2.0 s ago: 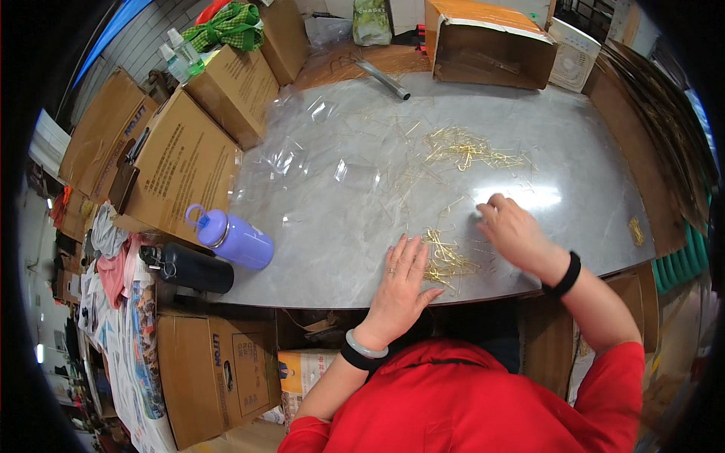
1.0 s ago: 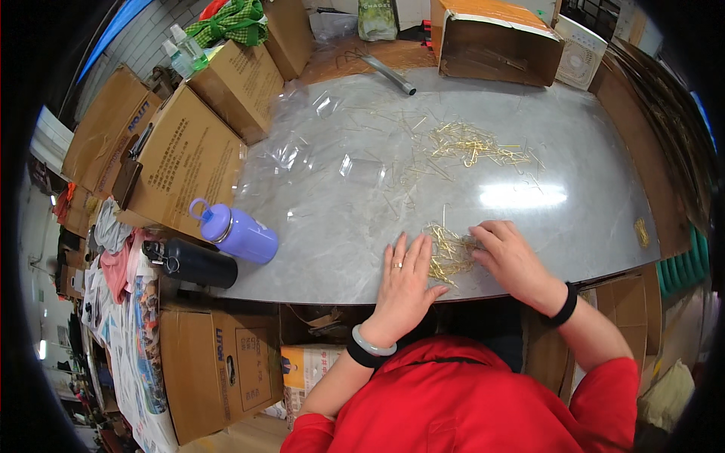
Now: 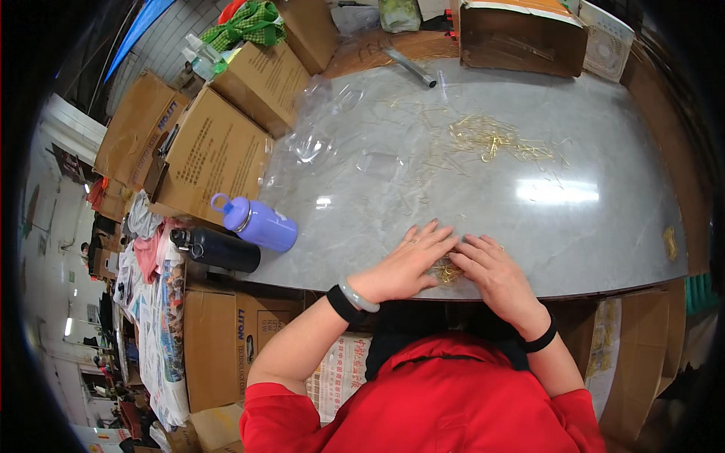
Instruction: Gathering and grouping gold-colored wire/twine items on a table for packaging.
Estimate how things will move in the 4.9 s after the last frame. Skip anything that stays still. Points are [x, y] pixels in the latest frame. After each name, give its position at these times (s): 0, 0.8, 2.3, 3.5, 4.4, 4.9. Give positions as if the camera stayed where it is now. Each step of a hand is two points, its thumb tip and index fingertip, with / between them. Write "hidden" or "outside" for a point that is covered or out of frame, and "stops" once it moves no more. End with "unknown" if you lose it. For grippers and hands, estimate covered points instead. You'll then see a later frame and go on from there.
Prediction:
small bunch of gold wire hooks: [447, 268] [442, 260] [474, 267] [470, 262] [470, 264] [465, 266]
left hand: [434, 282]/[451, 231] [421, 283]/[423, 243] [463, 288]/[470, 249] [463, 292]/[462, 241] [469, 287]/[462, 239] [464, 290]/[457, 235]
right hand: [469, 274]/[456, 253] [458, 283]/[458, 242] [497, 294]/[501, 253] [500, 284]/[498, 249] [489, 272]/[486, 242] [477, 283]/[473, 246]

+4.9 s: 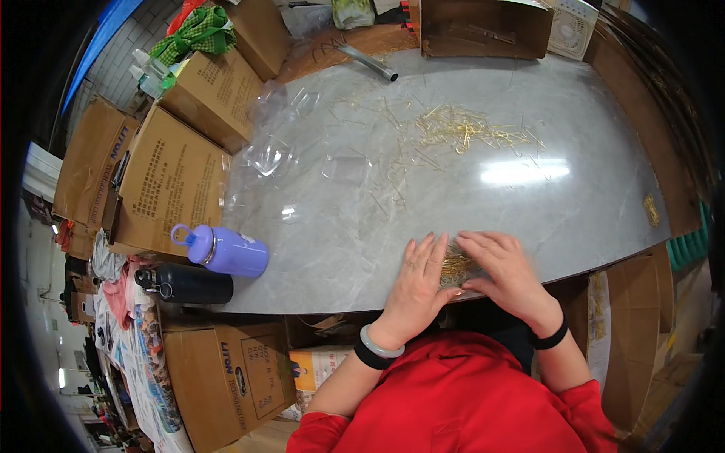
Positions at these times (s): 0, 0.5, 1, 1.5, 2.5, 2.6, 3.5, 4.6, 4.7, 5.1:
small bunch of gold wire hooks: [454, 265] [427, 269] [433, 262] [444, 273] [468, 265] [473, 264] [449, 270] [445, 274] [446, 274] [453, 270]
left hand: [456, 288]/[443, 234] [417, 289]/[405, 251] [432, 283]/[428, 238] [447, 296]/[440, 253] [459, 289]/[455, 239] [460, 285]/[460, 242] [455, 286]/[444, 232] [442, 284]/[438, 258] [443, 285]/[443, 254] [444, 282]/[443, 269]
right hand: [468, 281]/[461, 243] [450, 290]/[438, 251] [451, 286]/[443, 249] [456, 288]/[448, 253] [483, 285]/[486, 237] [486, 284]/[493, 240] [456, 278]/[447, 244] [452, 294]/[449, 252] stops

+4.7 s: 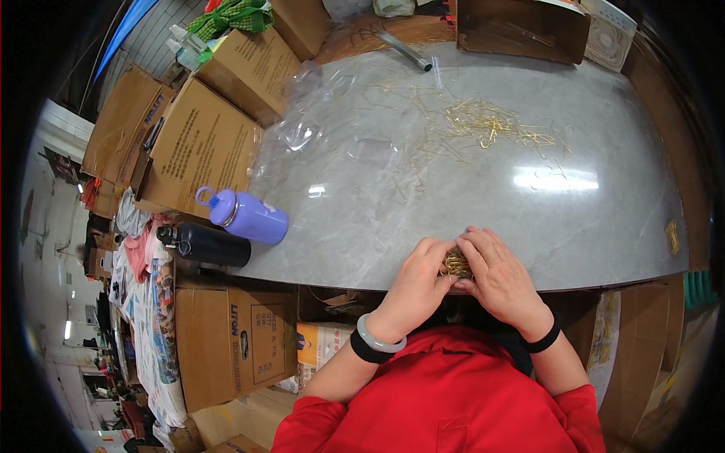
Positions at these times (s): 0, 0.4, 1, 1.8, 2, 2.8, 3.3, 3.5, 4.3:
small bunch of gold wire hooks: [455, 265] [463, 262] [454, 258] [457, 254] [465, 253] [468, 245] [472, 249] [468, 249] [420, 323]
clear plastic tray: [373, 151] [373, 151] [373, 151] [373, 153] [376, 152] [425, 245] [408, 262] [425, 318] [413, 333]
left hand: [451, 276]/[455, 245] [452, 273]/[453, 259] [443, 272]/[436, 248] [364, 161]/[353, 153] [365, 147]/[349, 145] [422, 238]/[436, 240] [415, 253]/[424, 253] [411, 318]/[404, 316] [427, 335]/[432, 294]
right hand: [458, 284]/[462, 240] [461, 285]/[465, 239] [457, 284]/[461, 237] [465, 270]/[463, 237] [462, 285]/[471, 226] [480, 267]/[475, 236] [482, 266]/[476, 232] [480, 266]/[470, 234] [442, 335]/[421, 308]

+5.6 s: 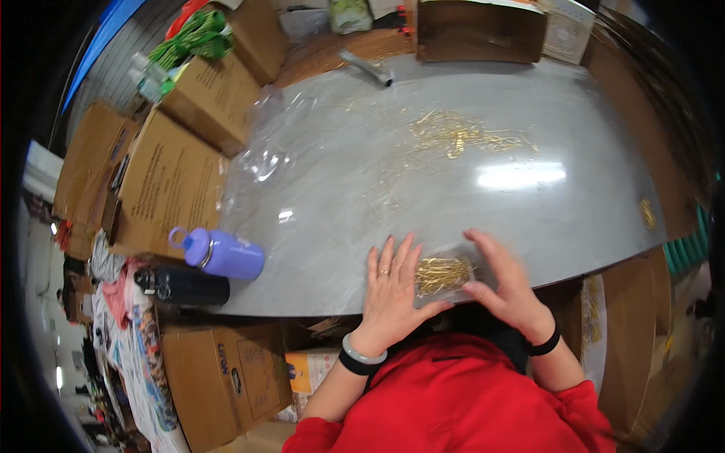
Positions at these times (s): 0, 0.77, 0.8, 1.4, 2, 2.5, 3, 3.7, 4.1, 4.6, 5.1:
small bunch of gold wire hooks: [441, 274] [423, 272] [422, 272] [413, 274] [405, 272] [442, 275] [438, 274] stops
clear plastic tray: [443, 275] [424, 274] [424, 274] [414, 275] [406, 273] [442, 276] [438, 275] [439, 272] [439, 268] [444, 268] [436, 269]
left hand: [444, 303]/[417, 242] [423, 290]/[406, 243] [422, 290]/[406, 243] [420, 285]/[405, 244] [418, 284]/[403, 246] [441, 292]/[425, 250] [441, 293]/[422, 251] [441, 289]/[421, 246] [444, 286]/[423, 245] unknown
right hand: [462, 290]/[471, 234] [447, 262]/[448, 250] [446, 262]/[446, 249] [431, 265]/[433, 245] [422, 254]/[425, 249] [490, 261]/[503, 232] unknown

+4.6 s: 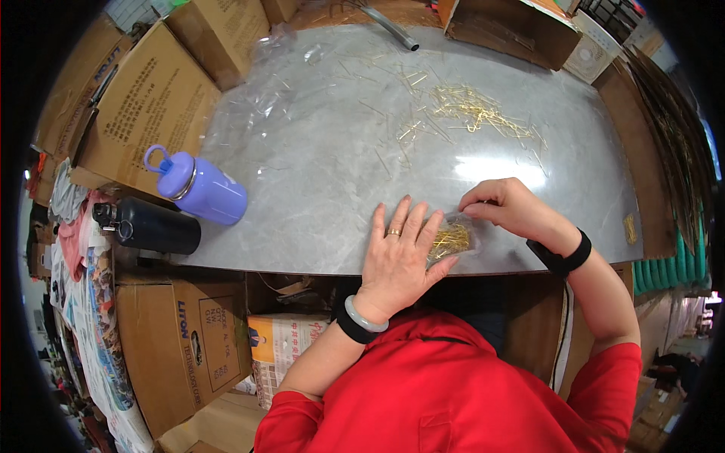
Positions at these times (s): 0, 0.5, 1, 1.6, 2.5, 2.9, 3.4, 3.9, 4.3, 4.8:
small bunch of gold wire hooks: [449, 240] [448, 238] [459, 238] [458, 234] [462, 238] [463, 240] [463, 244] [459, 228] [450, 235] [399, 205]
clear plastic tray: [452, 239] [448, 238] [459, 238] [458, 235] [463, 239] [464, 243] [465, 245] [458, 232] [447, 241] [399, 207]
loose pile of gold wire hooks: [476, 112] [476, 112] [476, 112] [476, 112] [476, 112] [476, 112] [476, 112] [476, 112] [476, 112] [481, 157]
right hand: [469, 216]/[464, 209] [468, 216]/[463, 203] [484, 246]/[487, 237] [443, 205]/[440, 195] [481, 201]/[478, 196] [475, 208]/[474, 204] [473, 223]/[467, 213] [472, 169]/[464, 155] [385, 167]/[379, 129] [463, 237]/[454, 190]

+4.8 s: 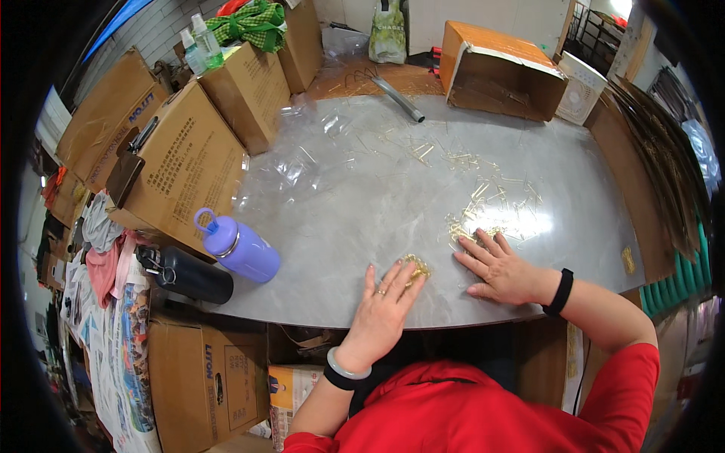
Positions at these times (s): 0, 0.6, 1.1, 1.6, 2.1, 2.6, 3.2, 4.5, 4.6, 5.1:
loose pile of gold wire hooks: [481, 221] [508, 230] [490, 244] [491, 243] [476, 253] [483, 261] [481, 271] [471, 279] stops
left hand: [404, 304]/[422, 276] [436, 325]/[443, 306] [446, 316]/[451, 293] [448, 312]/[455, 286] [450, 309]/[453, 283] [450, 306]/[444, 272] [469, 311]/[464, 264] [462, 310]/[465, 276] [458, 311]/[467, 280] [452, 303]/[445, 274]
right hand: [469, 293]/[460, 252] [467, 277]/[485, 243] [466, 297]/[465, 273] [486, 283]/[485, 262] [487, 292]/[480, 274] [502, 293]/[502, 268] [484, 299]/[483, 282] [477, 250]/[480, 241] [472, 257]/[469, 247] [489, 307]/[483, 276]

